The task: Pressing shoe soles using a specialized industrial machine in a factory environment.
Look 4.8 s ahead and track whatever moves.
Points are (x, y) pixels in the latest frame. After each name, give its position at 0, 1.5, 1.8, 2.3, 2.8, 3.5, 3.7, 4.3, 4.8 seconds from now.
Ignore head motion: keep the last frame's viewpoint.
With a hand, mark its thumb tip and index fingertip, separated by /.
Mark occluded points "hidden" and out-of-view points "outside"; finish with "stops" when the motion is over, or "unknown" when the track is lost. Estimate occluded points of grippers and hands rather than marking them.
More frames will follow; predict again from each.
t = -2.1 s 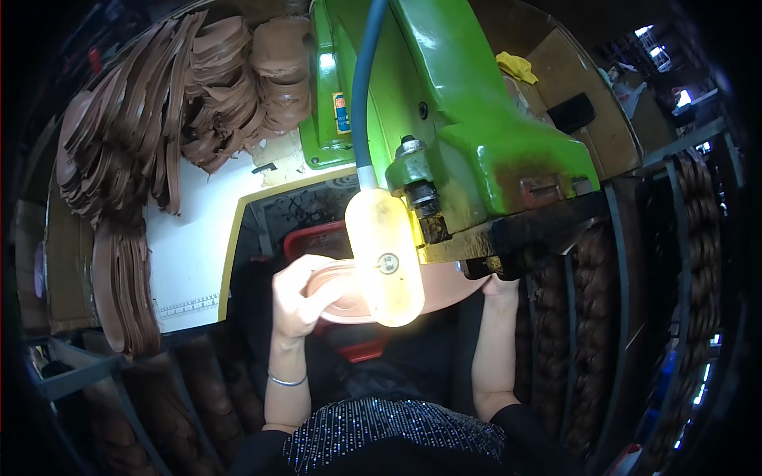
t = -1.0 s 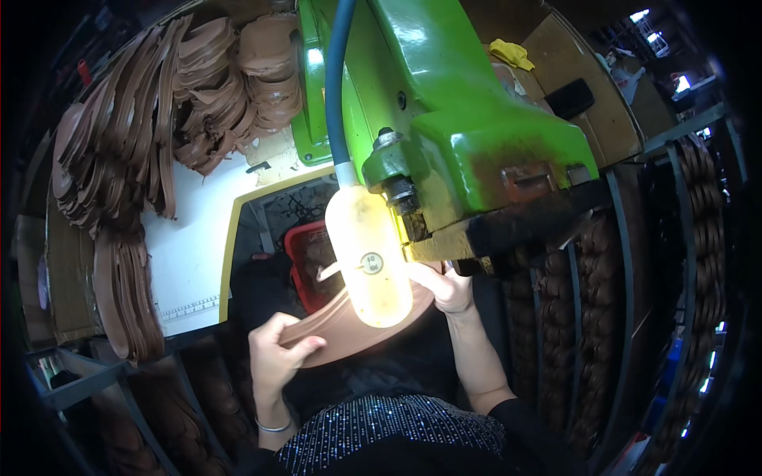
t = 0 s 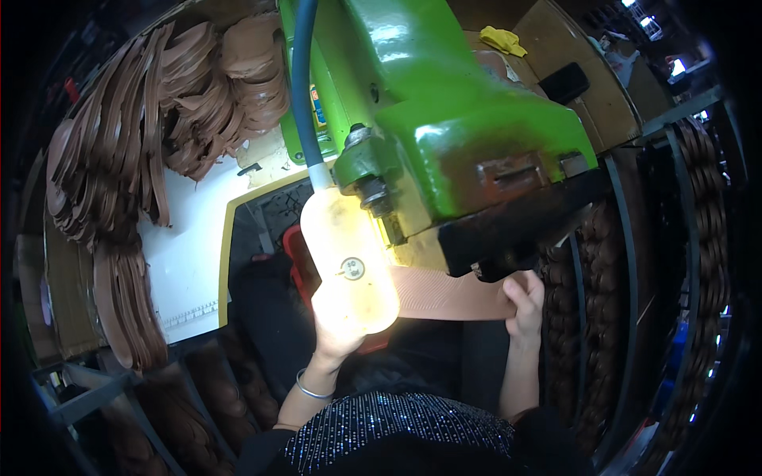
brown shoe sole: (431, 294) (357, 315) (378, 316) (408, 304) (405, 308) (530, 250) (596, 126) (539, 108) hidden
brown shoe sole: (109, 305) (109, 305) (109, 305) (109, 305) (109, 305) (109, 305) (109, 305) (100, 339) (373, 301)
left hand: (380, 290)/(373, 266) (345, 294)/(320, 293) (366, 301)/(352, 304) (380, 270)/(375, 256) (401, 276)/(389, 250) (207, 300)/(189, 282) (134, 331)/(110, 342) (118, 386)/(105, 386) (347, 324)/(314, 257)
right hand: (508, 283)/(506, 268) (404, 270)/(408, 244) (387, 263)/(396, 251) (407, 272)/(420, 263) (414, 280)/(425, 272) (603, 228)/(605, 219) (598, 173)/(609, 163) (503, 192)/(505, 182) (422, 322)/(418, 297)

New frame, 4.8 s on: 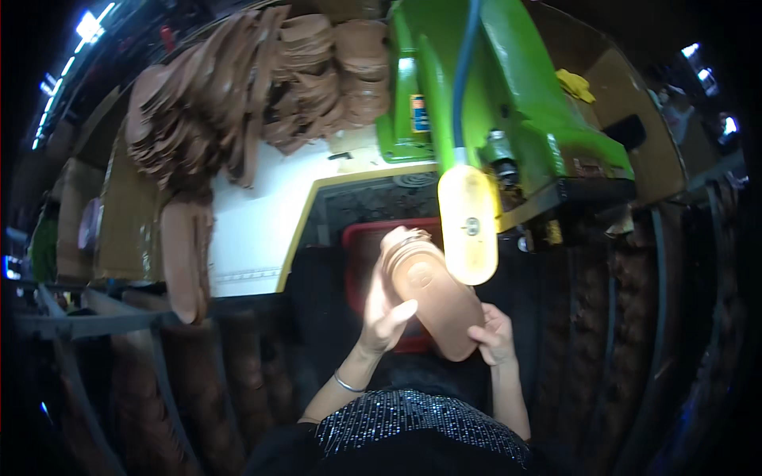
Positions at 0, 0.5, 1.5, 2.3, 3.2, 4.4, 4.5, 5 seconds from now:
brown shoe sole: (435, 297) (473, 315) (440, 289) (462, 310) (448, 283) (502, 278) (502, 278) (491, 274)
left hand: (417, 304)/(396, 243) (469, 277)/(468, 262) (379, 288)/(380, 269) (449, 282)/(448, 261) (397, 263)/(394, 247) (455, 254)/(447, 245) (467, 254)/(462, 241) (453, 264)/(444, 242)
right hand: (471, 329)/(471, 306) (444, 373)/(452, 340) (517, 278)/(517, 252) (454, 359)/(454, 342) (540, 248)/(540, 224) (579, 239)/(578, 230) (581, 228)/(580, 221) (567, 243)/(566, 232)

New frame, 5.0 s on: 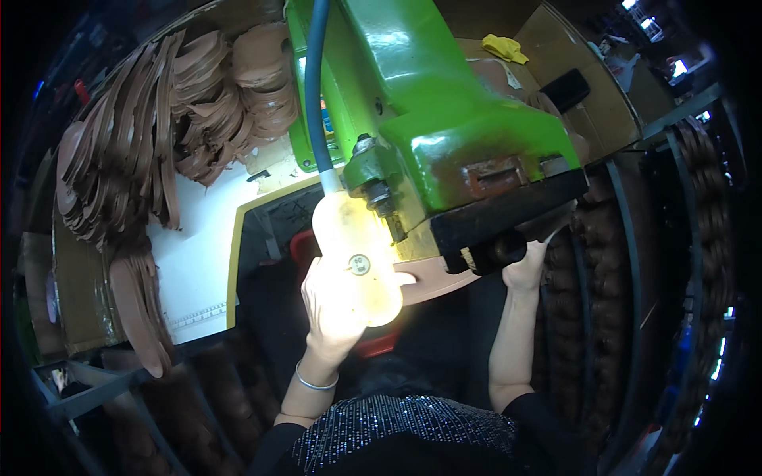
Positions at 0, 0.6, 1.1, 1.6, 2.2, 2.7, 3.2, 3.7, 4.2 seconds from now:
brown shoe sole: (426, 276) (346, 322) (362, 285) (378, 312) (406, 310) (592, 174) (575, 164) (575, 164) hidden
brown shoe sole: (133, 315) (133, 315) (133, 315) (133, 315) (133, 315) (169, 319) (220, 321) (413, 297) (453, 312)
left hand: (382, 273)/(367, 252) (315, 319)/(279, 321) (365, 278)/(350, 256) (363, 306)/(346, 302) (374, 282)/(366, 265) (149, 328)/(126, 339) (227, 373)/(202, 350) (409, 288)/(405, 273) (406, 286)/(402, 277)
right hand: (508, 224)/(506, 210) (391, 265)/(398, 253) (448, 259)/(450, 245) (392, 266)/(413, 221) (405, 277)/(415, 246) (581, 186)/(608, 187) (448, 250)/(443, 244) (442, 338)/(446, 304) (501, 326)/(505, 292)

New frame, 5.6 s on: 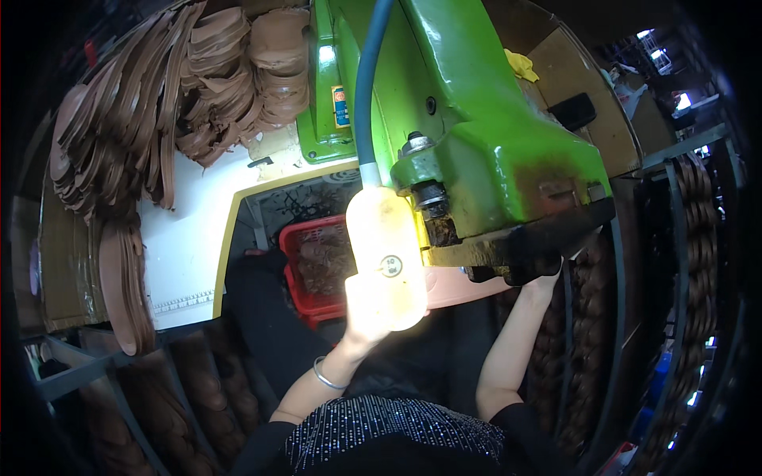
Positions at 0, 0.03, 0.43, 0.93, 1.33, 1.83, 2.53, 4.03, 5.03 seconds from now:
brown shoe sole: (446, 286) (443, 286) (378, 295) (442, 275) (411, 284) (353, 305) (414, 313) (379, 320) (362, 317)
left hand: (413, 285)/(412, 264) (411, 287)/(409, 267) (327, 303)/(326, 282) (407, 285)/(403, 269) (358, 285)/(363, 275) (279, 302)/(280, 292) (405, 274)/(404, 260) (362, 363)/(356, 349) (332, 313)/(316, 310)
right hand: (536, 231)/(534, 210) (532, 228)/(528, 207) (471, 242)/(469, 217) (547, 204)/(536, 189) (511, 225)/(516, 199) (435, 262)/(445, 224) (409, 326)/(419, 285) (388, 269)/(394, 246) (408, 268)/(412, 258)

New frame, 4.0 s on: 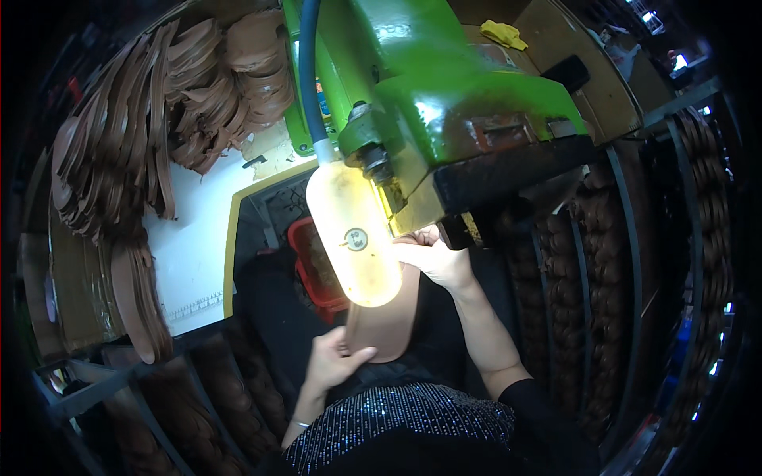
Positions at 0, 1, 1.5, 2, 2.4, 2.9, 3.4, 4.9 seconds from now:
brown shoe sole: (385, 303) (365, 301) (501, 254) (456, 68) (442, 60) stops
brown shoe sole: (131, 301) (131, 301) (131, 301) (131, 301) (306, 300) (429, 288) (452, 281) (423, 298)
left hand: (374, 349)/(367, 335) (337, 301)/(321, 299) (260, 302)/(237, 281) (146, 324)/(126, 329) (274, 372)/(251, 332) (434, 245)/(428, 240) (402, 269)/(397, 256) (398, 275)/(388, 249)
right hand: (388, 251)/(392, 227) (405, 247)/(408, 237) (511, 225)/(525, 201) (460, 101)/(456, 105) (394, 269)/(378, 249) (422, 335)/(426, 305) (499, 300)/(501, 273) (452, 346)/(447, 329)

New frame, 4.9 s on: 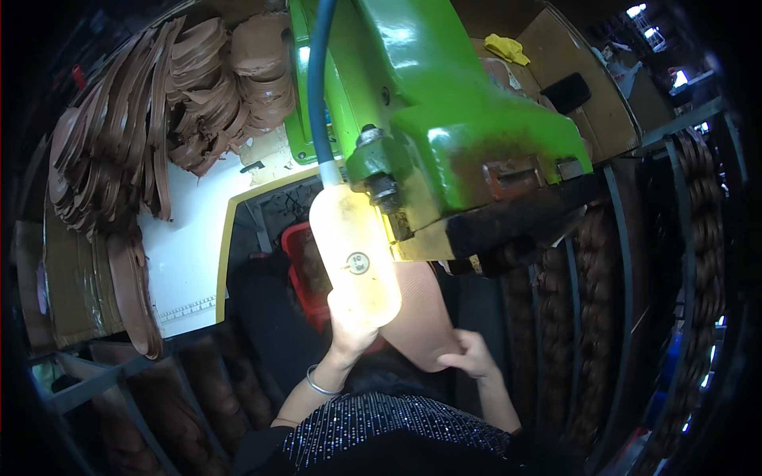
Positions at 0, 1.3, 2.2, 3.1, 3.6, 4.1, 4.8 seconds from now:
brown shoe sole: (414, 312) (335, 316) (388, 318) (477, 83) hidden hidden hidden
brown shoe sole: (129, 295) (129, 295) (129, 295) (231, 315) (419, 304) (450, 294) (349, 301)
left hand: (390, 288)/(382, 263) (296, 331)/(290, 322) (357, 316)/(335, 290) (212, 372)/(165, 339) (419, 270)/(413, 259) (393, 285)/(383, 265) (289, 314)/(285, 298)
right hand: (442, 358)/(437, 341) (386, 261)/(393, 244) (399, 285)/(416, 263) (391, 268)/(393, 236) (418, 355)/(417, 324) (514, 273)/(516, 252) (443, 245)/(450, 219)

